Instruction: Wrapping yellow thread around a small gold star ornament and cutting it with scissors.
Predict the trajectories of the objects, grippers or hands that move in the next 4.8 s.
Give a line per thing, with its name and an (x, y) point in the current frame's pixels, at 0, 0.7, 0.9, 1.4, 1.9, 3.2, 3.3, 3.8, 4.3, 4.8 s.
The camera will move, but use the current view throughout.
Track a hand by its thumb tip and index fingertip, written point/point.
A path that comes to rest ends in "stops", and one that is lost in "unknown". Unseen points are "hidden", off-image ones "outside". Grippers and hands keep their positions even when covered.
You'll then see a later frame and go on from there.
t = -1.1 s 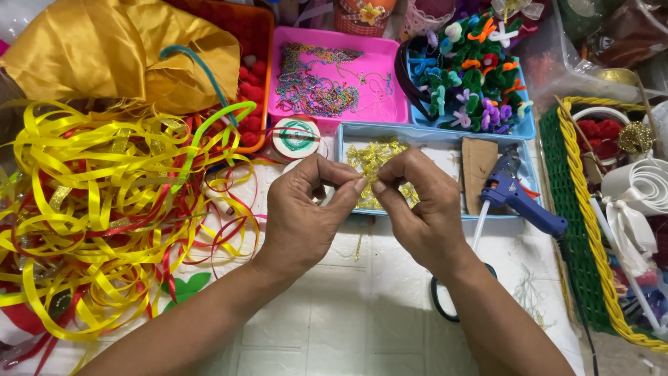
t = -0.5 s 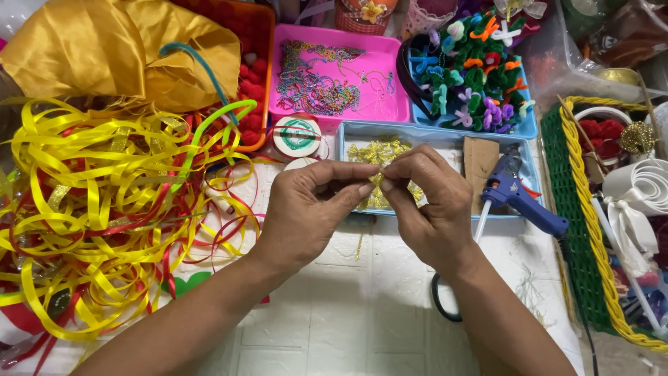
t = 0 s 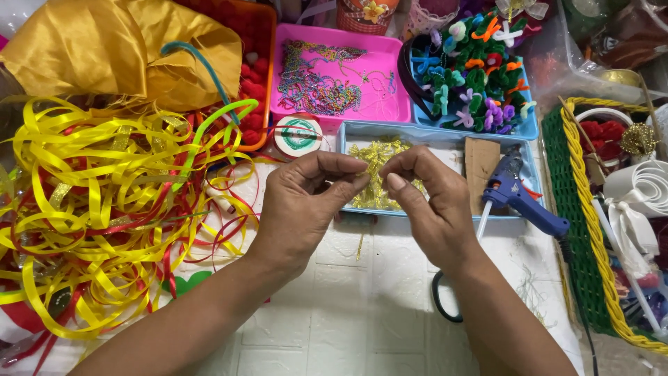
small gold star ornament with thread: (375, 178) (364, 190) (369, 194) (368, 224) (374, 216) (363, 208) (359, 214) (344, 223) (354, 245) (350, 240)
left hand: (368, 181)/(363, 166) (358, 173)/(349, 157) (363, 173)/(365, 146) (358, 217)/(367, 208) (368, 215)/(369, 206) (367, 189)/(365, 184) (368, 199)/(364, 194) (345, 223)/(346, 223) (356, 249)/(357, 247) (358, 246)/(354, 238)
right hand: (393, 177)/(384, 178) (372, 197)/(376, 198) (378, 194)/(386, 198) (382, 220)/(382, 226) (384, 219)/(386, 223) (370, 217)/(359, 209) (360, 226)/(358, 219) (348, 242)/(346, 249) (362, 259)/(358, 261) (357, 237)/(343, 259)

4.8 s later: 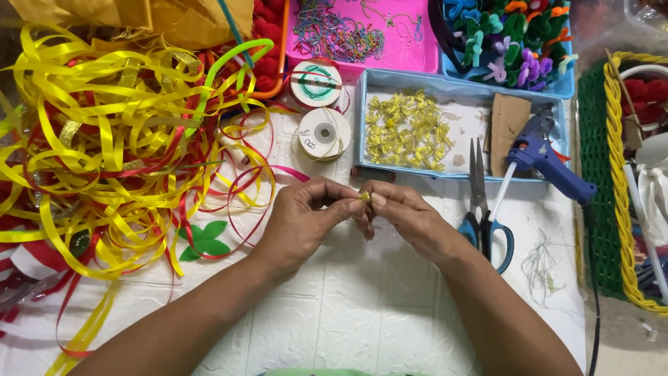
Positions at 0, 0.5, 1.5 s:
left hand: (374, 204)/(369, 196) (360, 201)/(358, 197) (364, 206)/(364, 204)
right hand: (373, 194)/(357, 217) (361, 214)/(356, 218) (368, 212)/(359, 216)

